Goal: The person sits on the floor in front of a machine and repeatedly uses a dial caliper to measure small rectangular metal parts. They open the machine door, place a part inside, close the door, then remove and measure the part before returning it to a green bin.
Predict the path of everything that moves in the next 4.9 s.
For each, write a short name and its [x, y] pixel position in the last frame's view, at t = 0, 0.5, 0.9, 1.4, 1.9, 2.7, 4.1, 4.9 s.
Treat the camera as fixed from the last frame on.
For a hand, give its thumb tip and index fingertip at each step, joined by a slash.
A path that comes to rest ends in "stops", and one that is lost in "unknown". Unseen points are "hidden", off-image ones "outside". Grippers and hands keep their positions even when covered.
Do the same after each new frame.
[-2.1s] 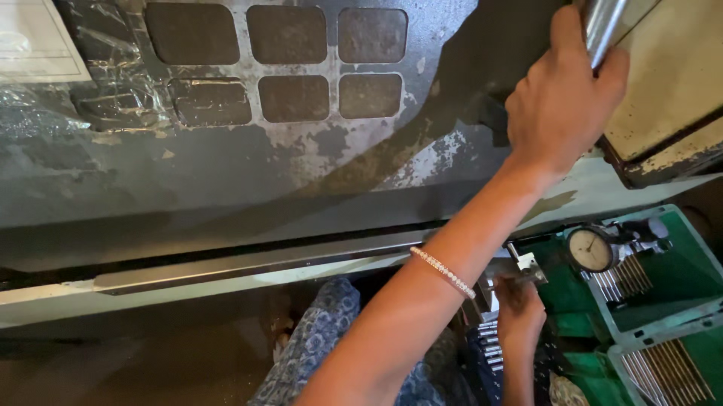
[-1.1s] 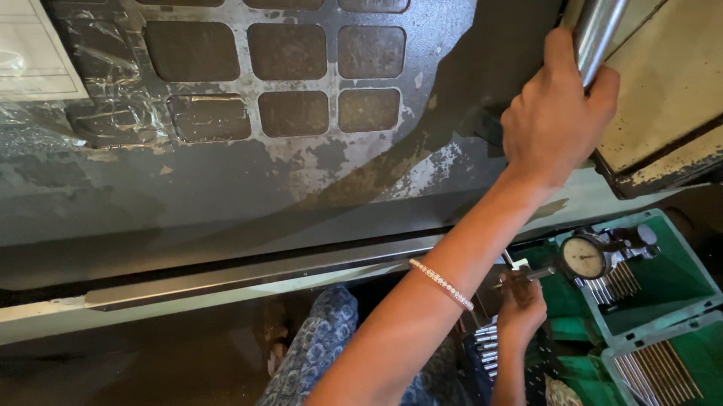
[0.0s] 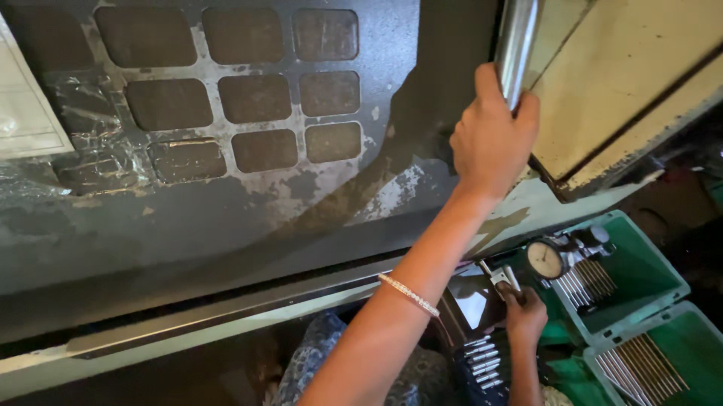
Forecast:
flat metal snap gauge: [502, 280] [499, 310] [426, 336] [387, 357] [441, 348] [440, 361] [448, 368] [433, 367]
machined steel rod: [514, 284] [508, 321] [434, 361] [410, 357] [466, 342] [458, 352] [490, 350] [452, 354]
left hand: [526, 95]/[498, 71] [511, 136]/[476, 88] [409, 327]/[433, 330] [371, 317]/[391, 337] [433, 328]/[435, 346] [438, 339]/[445, 352] [442, 343]/[445, 354] [436, 339]/[444, 360]
right hand: [505, 287]/[514, 293] [501, 320]/[514, 316] [425, 361]/[435, 355] [400, 361]/[408, 358] [478, 356]/[473, 341] [469, 369]/[467, 357] [468, 358]/[466, 355] [462, 367]/[460, 363]

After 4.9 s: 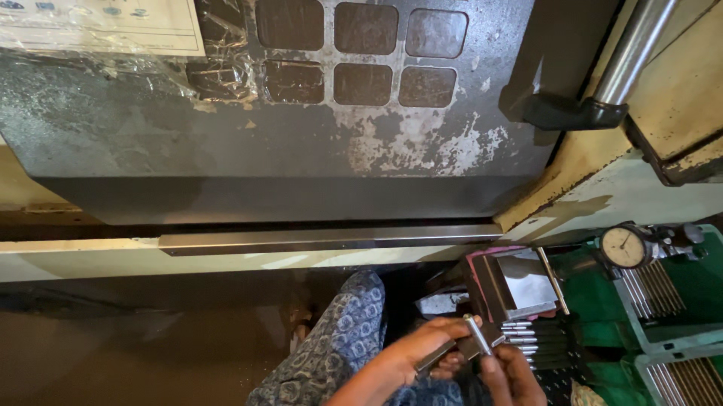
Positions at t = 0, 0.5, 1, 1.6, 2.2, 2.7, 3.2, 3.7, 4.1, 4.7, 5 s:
flat metal snap gauge: [465, 346] [462, 343] [471, 346] [476, 344] [445, 341] [460, 332] [545, 283] [566, 273] stops
machined steel rod: [483, 344] [486, 345] [516, 372] [480, 361] [473, 346] [480, 333] [565, 273] [508, 322] [643, 290] [604, 279] [615, 287]
left hand: [472, 320]/[477, 343] [467, 318]/[464, 343] [474, 323]/[477, 348] [476, 324]/[474, 354] [441, 299]/[462, 312] [446, 296]/[455, 294] [457, 314]/[464, 313] [506, 330]/[516, 326] [500, 341]/[508, 340] [500, 376]/[494, 346] [496, 379]/[498, 362]
right hand: [491, 358]/[490, 355] [499, 358]/[490, 355] [492, 364]/[498, 350] [491, 361]/[493, 355] [460, 343]/[469, 332] [463, 334]/[466, 332] [563, 279]/[570, 283] [508, 342]/[516, 323] [640, 288]/[639, 292] [613, 272]/[602, 272] [624, 285]/[627, 285]

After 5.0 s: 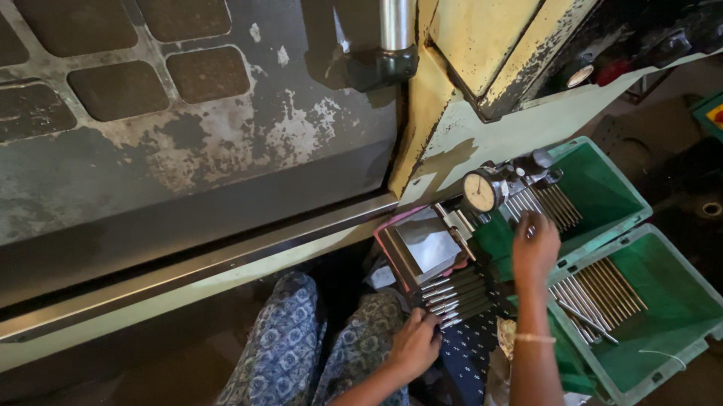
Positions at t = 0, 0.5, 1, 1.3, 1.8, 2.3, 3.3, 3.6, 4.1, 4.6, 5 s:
steel rod with shiny end: [464, 317] [466, 321] [461, 333] [470, 344] [485, 325] [355, 313] [452, 232] [442, 219] [423, 242] [418, 250] [418, 253]
left hand: [439, 336]/[437, 320] [441, 353]/[449, 341] [453, 348]/[454, 324] [467, 348]/[474, 329] [434, 315]/[453, 311] [349, 288]/[363, 299] outside outside outside stops
right hand: [523, 215]/[527, 214] [467, 326]/[467, 340] [472, 320]/[470, 335] [475, 329]/[468, 340] [473, 306]/[457, 312] [386, 297]/[370, 295] [462, 252]/[462, 225] [453, 212]/[444, 197] [433, 228]/[413, 212] [429, 237]/[411, 219] [427, 239]/[410, 222]

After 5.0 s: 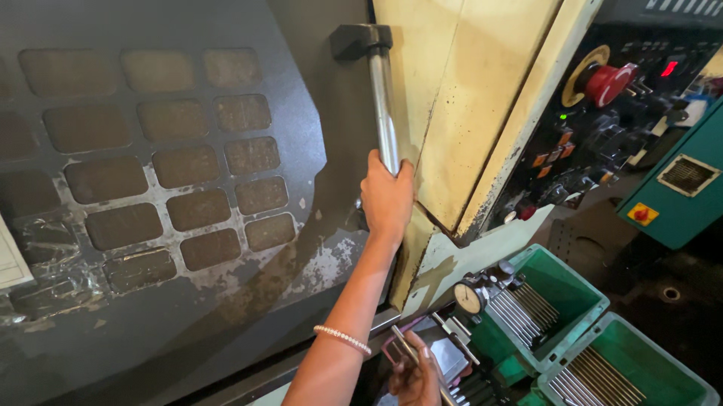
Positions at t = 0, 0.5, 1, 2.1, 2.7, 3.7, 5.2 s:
steel rod with shiny end: [423, 365] [424, 368] [425, 369] [428, 382] [423, 387] [437, 393] [435, 392]
right hand: [428, 350]/[410, 336] [429, 354]/[413, 340] [430, 355]/[412, 341] [438, 370]/[413, 358] [437, 380]/[419, 366] [446, 383]/[431, 375] [439, 383]/[425, 368]

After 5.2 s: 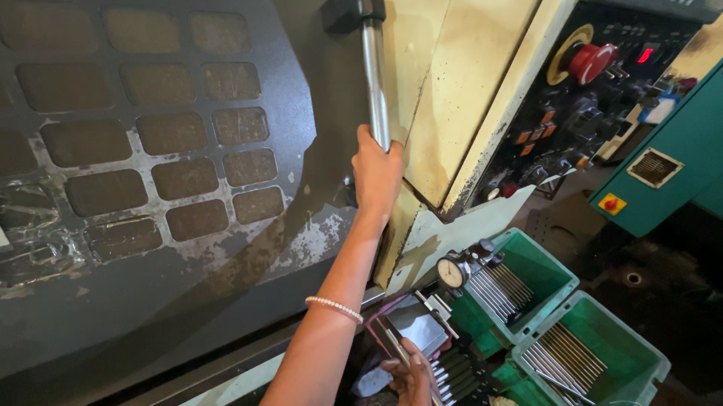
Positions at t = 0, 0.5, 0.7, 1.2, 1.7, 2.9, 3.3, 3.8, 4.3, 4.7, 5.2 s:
steel rod with shiny end: [415, 368] [417, 367] [414, 367] [408, 369] [409, 370] [406, 373] [402, 373] [404, 386] [397, 396] [400, 389] [397, 383]
right hand: [419, 359]/[406, 346] [422, 359]/[412, 346] [421, 360]/[409, 346] [414, 361]/[399, 346] [413, 360]/[399, 347] [411, 363]/[398, 354] [409, 362]/[393, 353] [406, 367]/[411, 356] [411, 349]/[395, 349] [395, 348]/[384, 346] [397, 355]/[386, 347]

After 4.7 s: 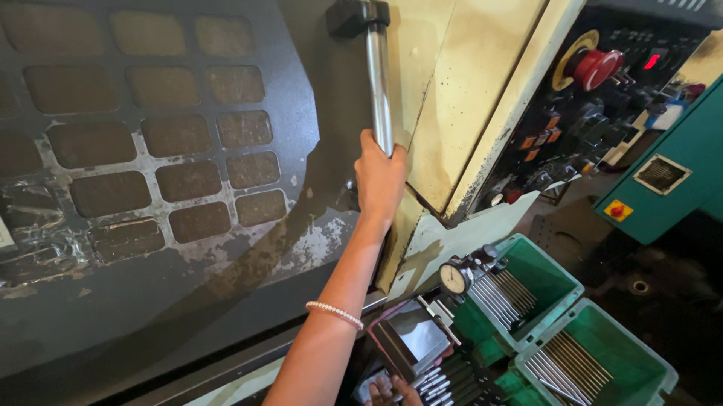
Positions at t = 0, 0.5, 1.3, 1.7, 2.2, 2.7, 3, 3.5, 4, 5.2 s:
steel rod with shiny end: [401, 396] [398, 390] [456, 400] outside outside outside outside outside hidden hidden
left hand: [396, 144]/[381, 137] [396, 146]/[381, 138] [396, 145]/[375, 131] [394, 152]/[364, 129] outside/[430, 397] outside/[406, 405] outside/[405, 403] outside outside/[435, 397] outside/[436, 405]
right hand: [397, 354]/[386, 352] [399, 361]/[387, 352] [453, 390]/[452, 391] [475, 377]/[476, 374] [452, 363]/[460, 355] [463, 359]/[453, 349] [482, 372]/[468, 364] [487, 401]/[481, 396] [439, 392]/[449, 365] [447, 402]/[453, 373]

